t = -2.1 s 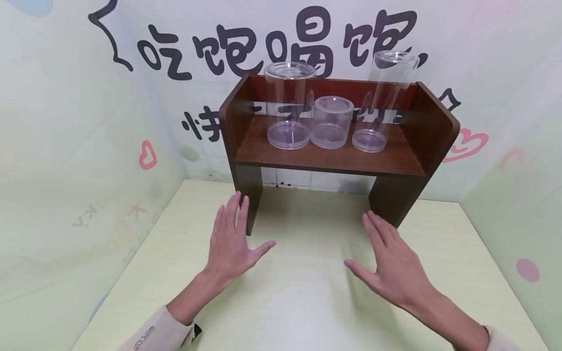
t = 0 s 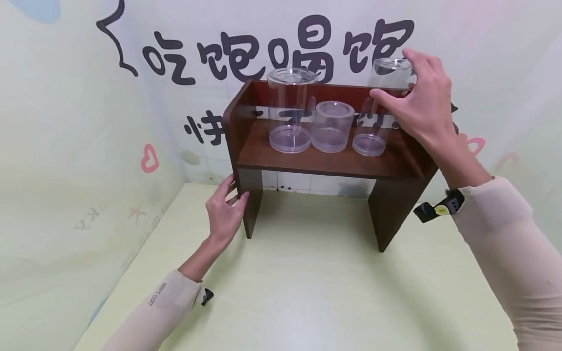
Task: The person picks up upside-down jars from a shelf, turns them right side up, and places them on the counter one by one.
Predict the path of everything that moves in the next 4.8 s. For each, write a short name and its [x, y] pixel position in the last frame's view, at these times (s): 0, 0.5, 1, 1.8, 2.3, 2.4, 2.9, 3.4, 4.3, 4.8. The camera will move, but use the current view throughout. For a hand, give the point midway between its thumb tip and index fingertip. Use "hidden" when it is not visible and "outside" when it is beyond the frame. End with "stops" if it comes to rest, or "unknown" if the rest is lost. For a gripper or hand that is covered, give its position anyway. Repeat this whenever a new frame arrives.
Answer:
tall narrow clear jar: [380, 108] [381, 108] [387, 106] [409, 122] [401, 159] [400, 167] [384, 194] [365, 207] [341, 219] [332, 224]
left hand: [236, 183] [236, 182] [236, 181] [236, 181] [236, 182] [236, 182] [236, 182] [237, 189] [301, 229] [295, 232]
right hand: [381, 69] [376, 73] [385, 72] [412, 97] [413, 137] [413, 145] [401, 177] [384, 195] [367, 211] [356, 215]

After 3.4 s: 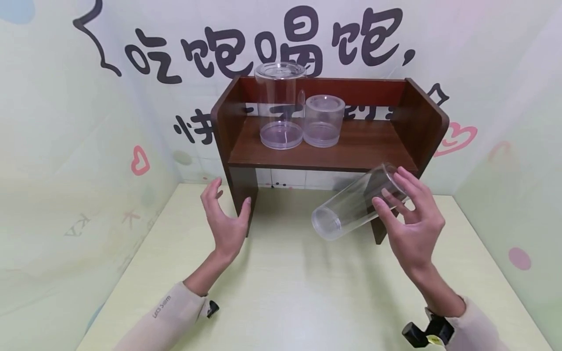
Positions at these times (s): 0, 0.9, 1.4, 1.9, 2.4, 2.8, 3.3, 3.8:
tall narrow clear jar: [358, 202] [335, 215] [326, 220] [314, 222] [294, 226] [278, 231] [263, 237] [248, 242]
left hand: [229, 188] [295, 226] [289, 230] [276, 229] [263, 225] [255, 226] [247, 229] [241, 227]
right hand: [377, 189] [361, 205] [350, 210] [354, 219] [396, 206] [395, 195] [389, 193] [390, 195]

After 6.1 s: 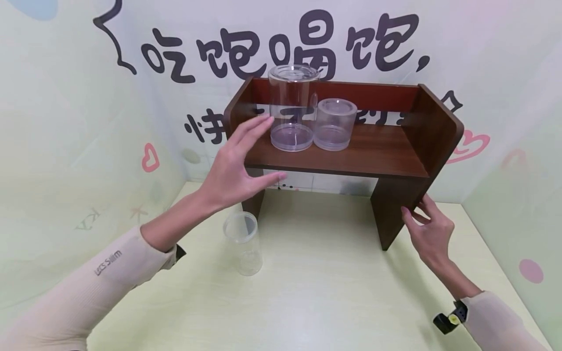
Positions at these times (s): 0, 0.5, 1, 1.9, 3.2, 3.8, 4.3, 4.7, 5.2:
large wide clear jar: [292, 108] [292, 108] [292, 108] [293, 108] [290, 110] [306, 139] [319, 178] [325, 203] [333, 219]
left hand: [273, 149] [275, 105] [282, 88] [292, 88] [279, 92] [294, 124] [305, 163] [308, 187] [310, 203]
right hand: [400, 200] [400, 199] [400, 201] [399, 200] [399, 201] [400, 202] [400, 201] [400, 203] [410, 211]

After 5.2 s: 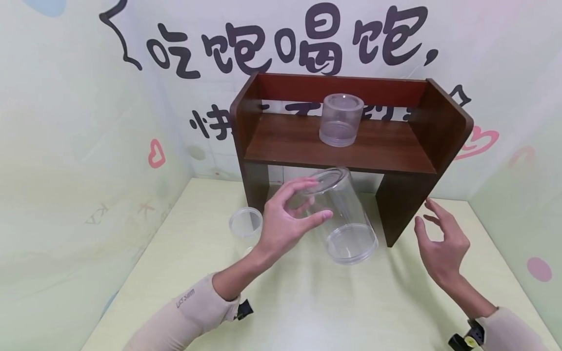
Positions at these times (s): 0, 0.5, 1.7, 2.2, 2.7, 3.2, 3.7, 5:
large wide clear jar: [339, 215] [342, 220] [344, 222] [350, 223] [363, 232] [370, 244] [383, 251] [405, 259]
left hand: [316, 199] [312, 206] [305, 213] [306, 215] [277, 196] [239, 174] [244, 166] [241, 166]
right hand: [417, 207] [390, 229] [362, 236] [372, 230] [372, 228] [372, 237] [374, 240] [390, 240]

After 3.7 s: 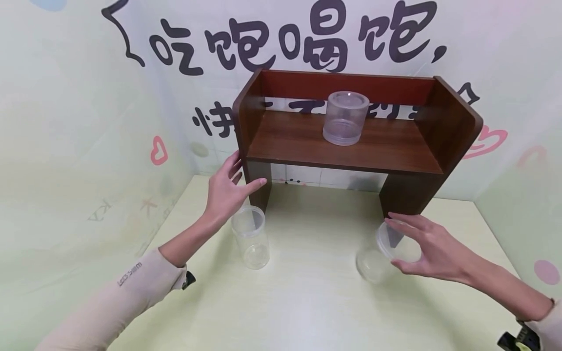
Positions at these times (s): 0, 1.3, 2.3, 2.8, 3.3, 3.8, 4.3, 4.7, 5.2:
large wide clear jar: [387, 252] [410, 260] stops
short frosted jar: [345, 118] [345, 118] [345, 118] [345, 118] [345, 118] [346, 118] [350, 120] [355, 124] [363, 135]
right hand: [379, 241] [395, 241] [380, 150] [363, 118] [349, 103] [339, 97] [340, 102] [348, 105] [358, 116]

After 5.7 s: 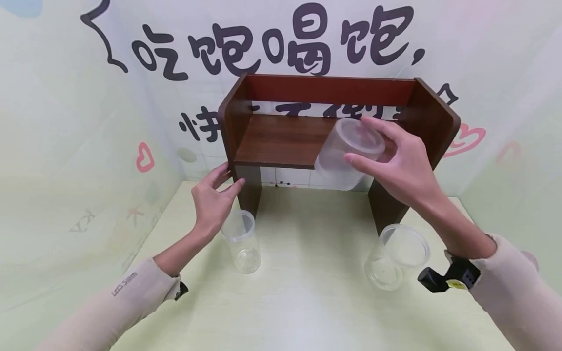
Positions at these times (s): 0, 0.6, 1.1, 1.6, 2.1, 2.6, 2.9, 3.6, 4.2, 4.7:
short frosted jar: [349, 154] [345, 177] [335, 190] [329, 199] [326, 205] [310, 213] [306, 220] [307, 245] [299, 258] [297, 264]
left hand: [232, 171] [233, 176] [288, 199] [306, 207] [300, 210] [293, 214] [295, 220] [299, 238] [296, 252] [293, 260]
right hand: [346, 136] [347, 162] [342, 179] [338, 189] [342, 200] [392, 197] [415, 193] [399, 179] [400, 184] [401, 186]

